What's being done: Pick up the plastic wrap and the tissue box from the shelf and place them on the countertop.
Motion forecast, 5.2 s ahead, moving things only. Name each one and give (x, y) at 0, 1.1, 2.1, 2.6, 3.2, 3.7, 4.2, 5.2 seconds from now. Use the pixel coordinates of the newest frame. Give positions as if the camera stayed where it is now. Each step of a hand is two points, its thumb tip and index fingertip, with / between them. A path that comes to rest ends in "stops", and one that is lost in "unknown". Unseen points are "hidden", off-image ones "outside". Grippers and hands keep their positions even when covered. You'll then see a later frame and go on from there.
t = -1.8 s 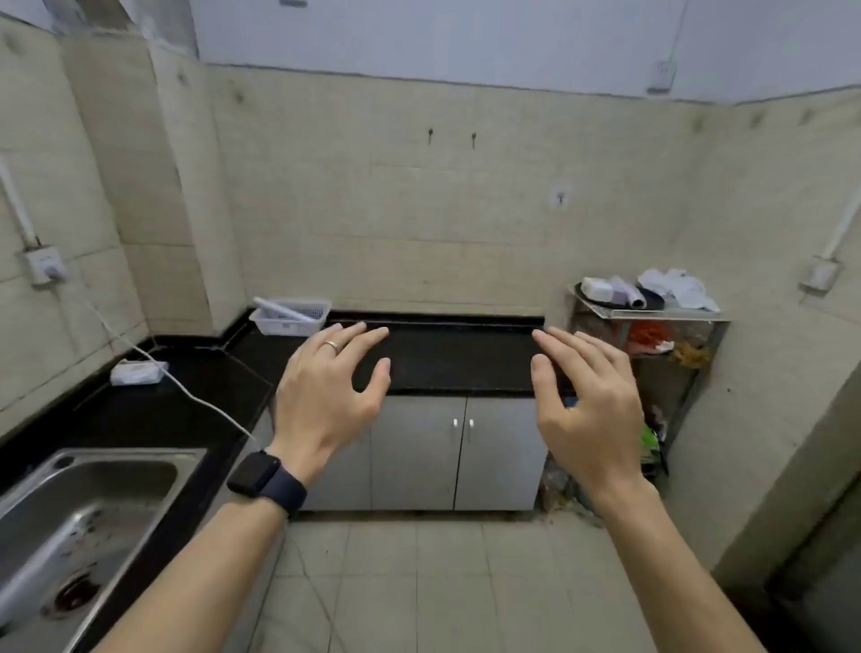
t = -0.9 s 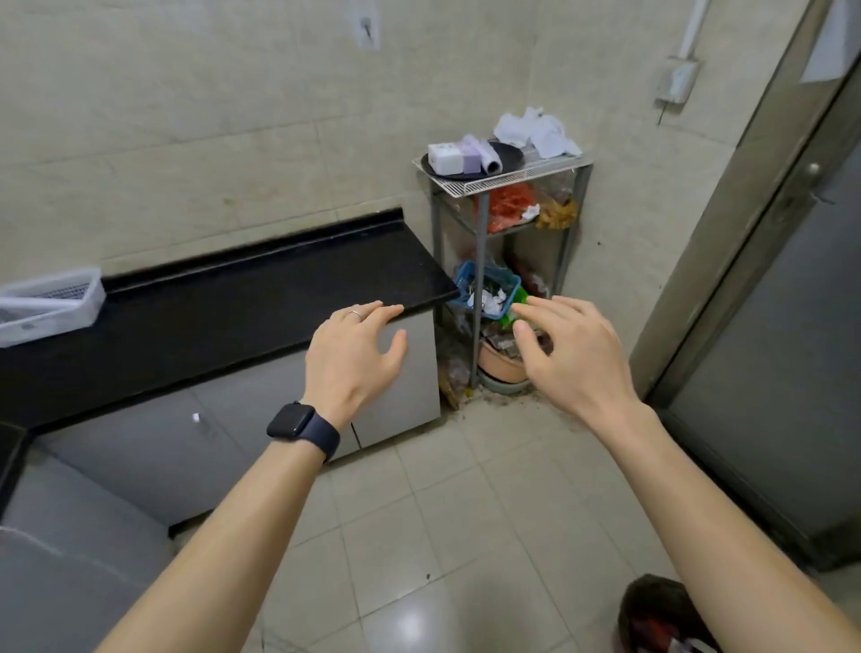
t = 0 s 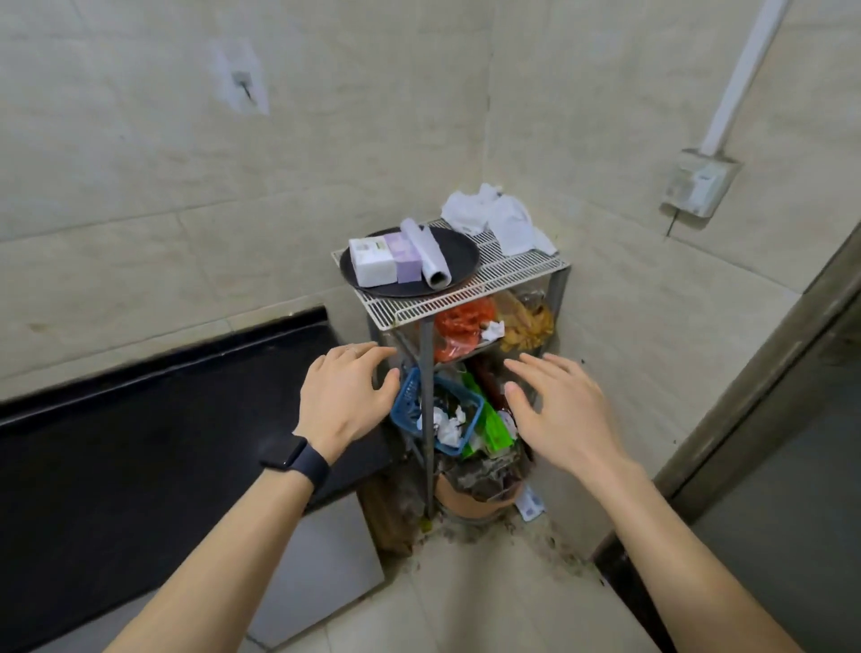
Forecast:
printed plastic wrap sleeve: (425, 253) (425, 253) (470, 234) (492, 239) (349, 259) (262, 404) (229, 424) (227, 404)
lilac cardboard box: (404, 257) (404, 257) (405, 241) (424, 230) (252, 303) (191, 435) stops
left hand: (394, 370)/(392, 351) (402, 241)/(389, 244) (419, 251)/(406, 244) (426, 228)/(417, 216) (259, 302)/(236, 290) (207, 438)/(184, 430) (208, 445)/(178, 430) (350, 275)/(338, 257)
right hand: (510, 381)/(506, 358) (414, 249)/(438, 231) (486, 248)/(469, 250) (496, 238)/(492, 248) (363, 264)/(359, 268) (262, 411)/(274, 410) (240, 447)/(256, 431) (376, 259)/(386, 246)

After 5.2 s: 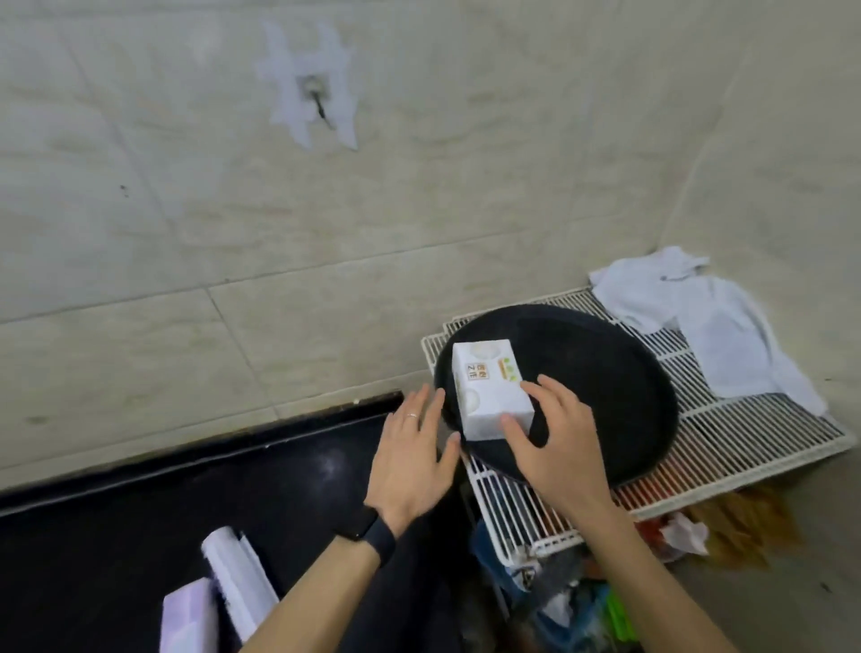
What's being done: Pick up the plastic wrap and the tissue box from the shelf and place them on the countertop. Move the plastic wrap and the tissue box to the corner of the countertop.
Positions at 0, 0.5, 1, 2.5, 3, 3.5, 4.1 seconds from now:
printed plastic wrap sleeve: (242, 586) (242, 586) (242, 586) (242, 586) (242, 586) (253, 616) outside
lilac cardboard box: (188, 621) (188, 621) (188, 621) (188, 621) (188, 621) outside outside
white rectangular tissue pack: (490, 388) (488, 378) (505, 382) (359, 584) stops
left hand: (454, 433)/(436, 387) (466, 432)/(454, 392) (416, 472)/(400, 424) outside/(189, 645) outside/(169, 633) outside outside
right hand: (505, 420)/(522, 388) (471, 407)/(505, 372) (512, 399)/(529, 372) (341, 644)/(357, 568) outside/(277, 590) outside/(309, 645) outside

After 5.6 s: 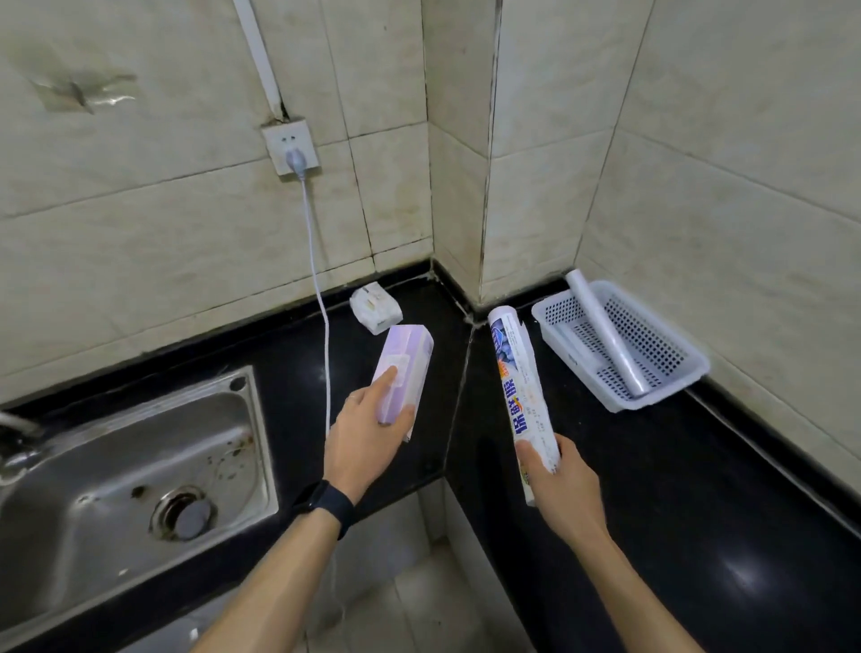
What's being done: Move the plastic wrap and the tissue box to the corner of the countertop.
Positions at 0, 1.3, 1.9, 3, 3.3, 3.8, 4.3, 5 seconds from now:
printed plastic wrap sleeve: (523, 401) (497, 363) stops
lilac cardboard box: (402, 377) (453, 337) hidden hidden hidden hidden (453, 340) (453, 340)
white rectangular tissue pack: outside outside outside outside outside outside outside (518, 578)
left hand: (407, 407)/(389, 365) (460, 366)/(454, 333) outside/(768, 647) outside outside outside outside (375, 600)/(371, 543)
right hand: (523, 441)/(541, 432) (489, 394)/(516, 392) outside unknown

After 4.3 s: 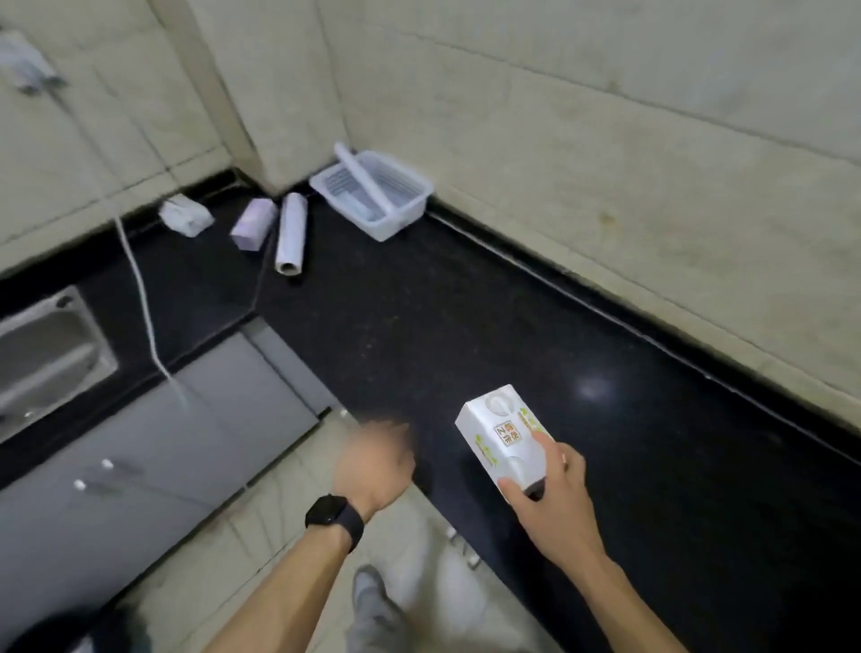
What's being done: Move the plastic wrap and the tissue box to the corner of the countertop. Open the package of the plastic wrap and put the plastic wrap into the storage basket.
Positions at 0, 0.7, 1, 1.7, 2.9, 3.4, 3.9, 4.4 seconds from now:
white rectangular tissue pack: (506, 438) (234, 293) (217, 255) (200, 211) (197, 238) stops
left hand: (409, 450)/(404, 422) (140, 332)/(139, 310) (142, 282)/(142, 264) (179, 243)/(179, 235) (201, 267)/(208, 265) (289, 237)/(280, 240) (300, 256)/(284, 246) (285, 265)/(295, 251)
right hand: (506, 482)/(538, 433) (222, 324)/(245, 276) (208, 278)/(228, 236) (191, 221)/(209, 191) (221, 248)/(231, 239) (322, 265)/(342, 258) (331, 292)/(356, 280) (306, 214)/(333, 240)

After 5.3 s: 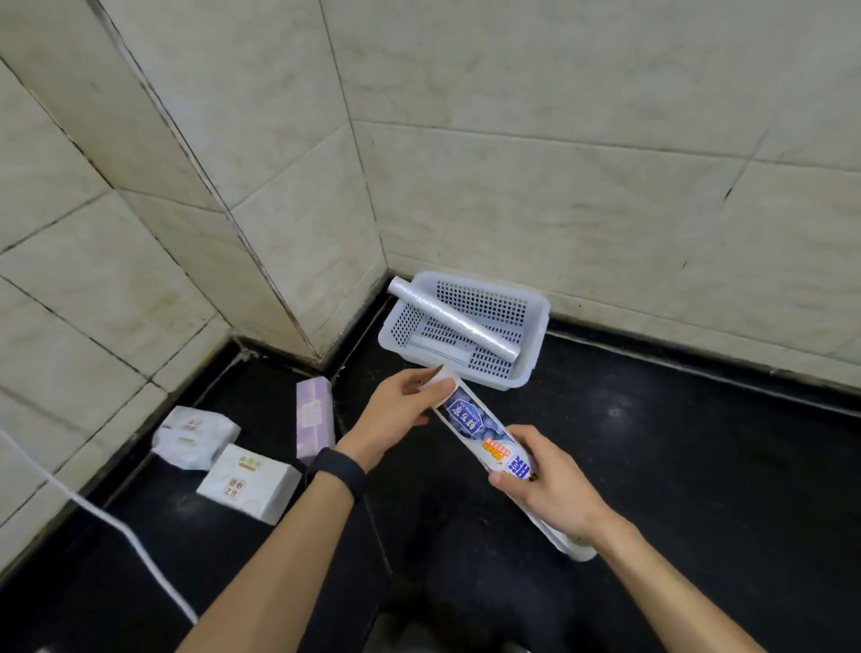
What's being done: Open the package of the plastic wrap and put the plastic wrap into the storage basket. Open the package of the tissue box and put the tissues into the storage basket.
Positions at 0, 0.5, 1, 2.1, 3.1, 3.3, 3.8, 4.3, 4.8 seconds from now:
printed plastic wrap sleeve: (509, 460) (538, 469) (575, 500) (563, 473) stops
pale pink plastic wrap roll: hidden (436, 402) (402, 384) (439, 318) (450, 320) (448, 315) (456, 320) stops
left hand: (451, 380)/(443, 371) (364, 346)/(368, 353) (306, 353)/(310, 364) (378, 278)/(384, 288) (399, 287)/(398, 291) (393, 297)/(382, 289) (387, 416)/(379, 399) (314, 484)/(300, 464) (330, 429)/(296, 403)
right hand: (490, 478)/(497, 437) (539, 497)/(542, 457) (557, 511)/(554, 464) (483, 352)/(502, 324) (503, 347)/(503, 323) (496, 352)/(501, 328) (450, 417)/(448, 399) (396, 486)/(392, 461) (405, 514)/(396, 470)

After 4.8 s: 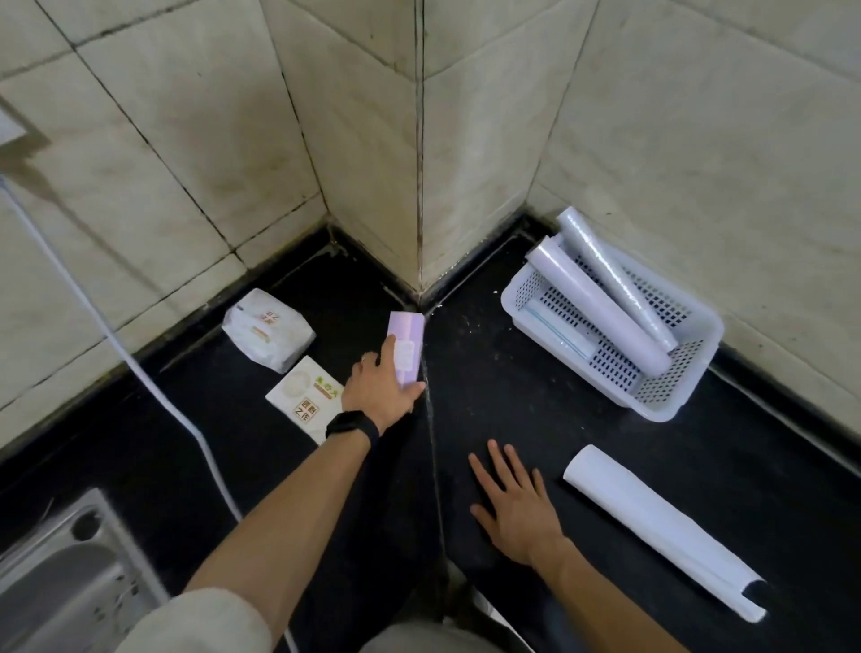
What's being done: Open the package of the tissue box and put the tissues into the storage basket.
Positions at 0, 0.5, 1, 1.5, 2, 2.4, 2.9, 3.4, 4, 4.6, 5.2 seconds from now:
lilac cardboard box: (404, 350) (497, 378) (583, 470) (608, 507) (589, 502) (597, 494) (572, 496) (582, 512) (587, 492) (584, 487) (598, 495)
left hand: (421, 384)/(388, 339) (528, 415)/(466, 359) (645, 560)/(663, 451) (695, 606)/(701, 506) (682, 612)/(709, 555) (677, 603)/(710, 515) (696, 606)/(688, 488) (697, 615)/(700, 512) (655, 587)/(710, 513) (653, 575)/(712, 509) (653, 569)/(707, 496)
right hand: (474, 501)/(476, 451) (564, 440)/(546, 432) (674, 539)/(685, 520) (762, 586)/(749, 566) (694, 600)/(694, 577) (725, 630)/(748, 570) (725, 618)/(729, 604) (714, 605)/(733, 611) (687, 596)/(699, 544) (690, 564)/(680, 550) (686, 601)/(756, 527)

